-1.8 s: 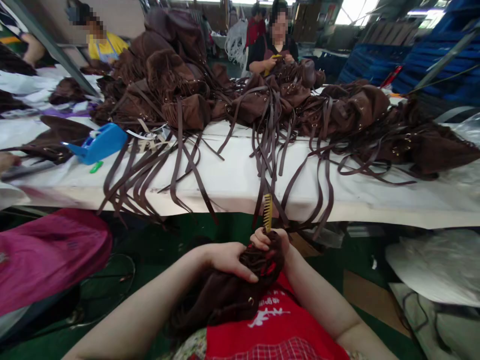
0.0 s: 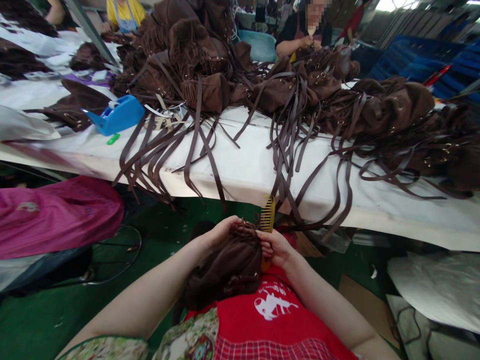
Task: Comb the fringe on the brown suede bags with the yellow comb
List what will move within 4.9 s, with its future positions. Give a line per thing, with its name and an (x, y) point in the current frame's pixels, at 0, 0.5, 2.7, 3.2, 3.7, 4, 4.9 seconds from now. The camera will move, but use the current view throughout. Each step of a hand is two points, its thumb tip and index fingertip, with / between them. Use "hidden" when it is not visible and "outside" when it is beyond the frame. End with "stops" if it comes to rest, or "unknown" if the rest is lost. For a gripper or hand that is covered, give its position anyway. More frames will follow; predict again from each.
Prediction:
yellow wide-tooth comb: (267, 224) (272, 220) (250, 235) (252, 237) (254, 239) (301, 239) (255, 236)
brown suede fringed bag: (227, 266) (237, 274) (236, 275) (235, 277) (236, 276) (237, 275) (233, 276)
left hand: (245, 218)/(254, 227) (272, 258)/(275, 254) (264, 242)/(258, 252) (266, 244)/(261, 261) (266, 245)/(261, 256) (272, 247)/(266, 263) (264, 243)/(260, 258)
right hand: (256, 233)/(262, 239) (261, 231)/(266, 240) (260, 234)/(265, 241) (265, 234)/(269, 240) (263, 243)/(270, 246) (269, 242)/(273, 246) (265, 238)/(270, 241)

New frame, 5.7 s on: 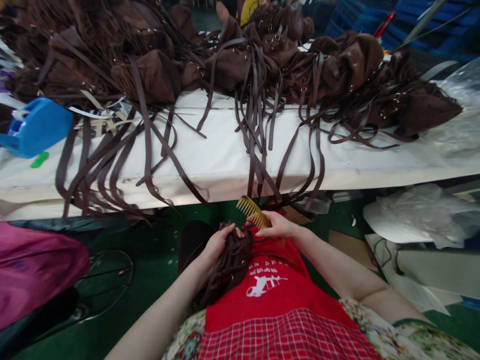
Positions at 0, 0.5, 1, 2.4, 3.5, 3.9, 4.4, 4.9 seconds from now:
yellow wide-tooth comb: (255, 214) (250, 225) (247, 226) (251, 226) (251, 226) (245, 203) (253, 210) (258, 214)
brown suede fringed bag: (227, 263) (228, 263) (228, 263) hidden (226, 266) (219, 269) (223, 269) (226, 270)
left hand: (236, 225)/(239, 236) (235, 225)/(239, 229) (235, 224)/(239, 225) unknown
right hand: (258, 235)/(250, 220) (256, 240)/(253, 235) (256, 243)/(250, 236) (259, 247)/(254, 242) (265, 245)/(258, 240) (248, 220)/(248, 207) (249, 234)/(251, 236) (258, 219)/(262, 224)

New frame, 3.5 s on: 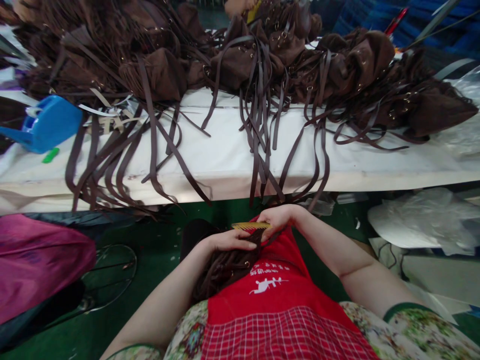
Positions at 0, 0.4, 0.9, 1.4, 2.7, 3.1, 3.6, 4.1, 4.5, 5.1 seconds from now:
yellow wide-tooth comb: (253, 226) (247, 203) (255, 209) (260, 214) (246, 218) (259, 205) (250, 217) (265, 211) (239, 231) (250, 211)
left hand: (255, 243)/(258, 246) (246, 241)/(247, 249) (248, 232)/(246, 246) (249, 233)/(244, 250) (246, 230)/(243, 246) (239, 229)/(239, 245) (242, 231)/(241, 247) (246, 236)/(244, 253) (246, 238)/(244, 250) (235, 232)/(236, 251)
right hand: (266, 245)/(259, 240) (249, 220)/(250, 207) (250, 234)/(252, 236) (260, 219)/(263, 223) (253, 221)/(258, 222) (265, 212)/(268, 217) (256, 221)/(260, 222) (269, 212)/(273, 218) (251, 234)/(254, 237) (259, 220)/(261, 224)

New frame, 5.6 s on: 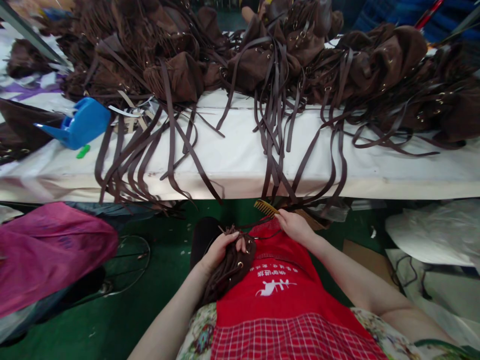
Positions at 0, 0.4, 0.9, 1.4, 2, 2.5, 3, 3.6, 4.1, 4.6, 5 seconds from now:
yellow wide-tooth comb: (268, 210) (249, 220) (247, 230) (248, 228) (246, 231) (245, 225) (266, 215) (270, 208) (250, 200) (246, 185) (246, 185)
brown suede fringed bag: (230, 265) (228, 267) (225, 268) (224, 268) (224, 267) (223, 267) (227, 267) (206, 225) (221, 238) (230, 236) (238, 245)
left hand: (240, 232)/(239, 250) (254, 244)/(251, 257) (252, 247)/(251, 259) (252, 249)/(251, 261) (253, 248)/(251, 259) (252, 248)/(251, 260) (253, 243)/(249, 261) (168, 216)/(169, 216) (191, 220)/(195, 214) (195, 215)/(189, 209) (227, 212)/(226, 202)
right hand: (276, 217)/(278, 221) (261, 230)/(262, 235) (260, 236)/(263, 240) (261, 236)/(264, 240) (259, 238)/(263, 242) (257, 232)/(259, 235) (270, 221)/(272, 225) (270, 221)/(270, 216) (246, 220)/(247, 200) (243, 205)/(243, 200) (247, 209)/(242, 202)

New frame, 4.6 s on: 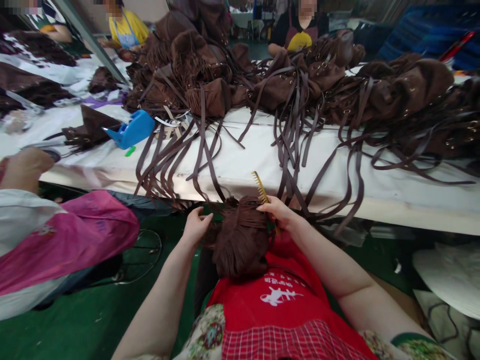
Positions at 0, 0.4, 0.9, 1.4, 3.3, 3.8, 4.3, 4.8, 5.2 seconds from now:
yellow wide-tooth comb: (262, 192) (262, 191) (256, 207) (248, 239) (256, 228) (258, 208) (265, 211) (280, 222) (257, 232)
brown suede fringed bag: (242, 238) (250, 246) (235, 253) (233, 265) (232, 269) (240, 263) (246, 265) (242, 270) (243, 271)
left hand: (212, 214)/(208, 208) (243, 214)/(243, 205) (235, 199)/(236, 206) (236, 200)/(232, 215) (244, 224)/(247, 214) (246, 226)/(254, 236) (267, 240)/(268, 246) (256, 233)/(258, 241) (262, 241)/(263, 240)
right hand: (258, 209)/(258, 206) (261, 213)/(257, 207) (258, 224)/(254, 212) (251, 251)/(244, 229) (264, 250)/(252, 242) (261, 225)/(263, 227) (262, 232)/(264, 234) (283, 235)/(287, 231) (268, 233)/(268, 232)

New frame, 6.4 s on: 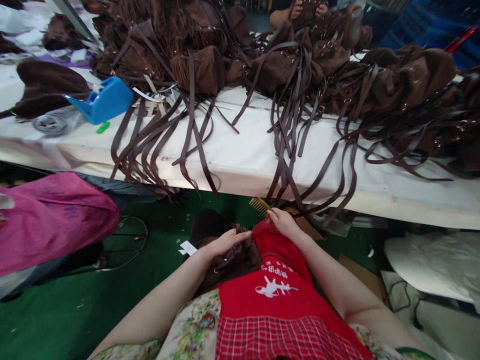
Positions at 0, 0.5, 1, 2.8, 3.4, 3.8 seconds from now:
yellow wide-tooth comb: (262, 208) (241, 228) (251, 222) (267, 210) (246, 231) (242, 231)
brown suede fringed bag: (231, 262) (228, 259) (227, 260) (223, 260) stops
left hand: (254, 234)/(253, 241) (254, 238)/(255, 243) (255, 239)/(252, 247) (250, 241)/(250, 244) (256, 239)/(260, 238) (257, 242)/(262, 245)
right hand: (268, 214)/(268, 221) (253, 233)/(255, 238) (261, 227)/(264, 230) (274, 217)/(275, 223) (258, 234)/(258, 236) (253, 235)/(256, 237)

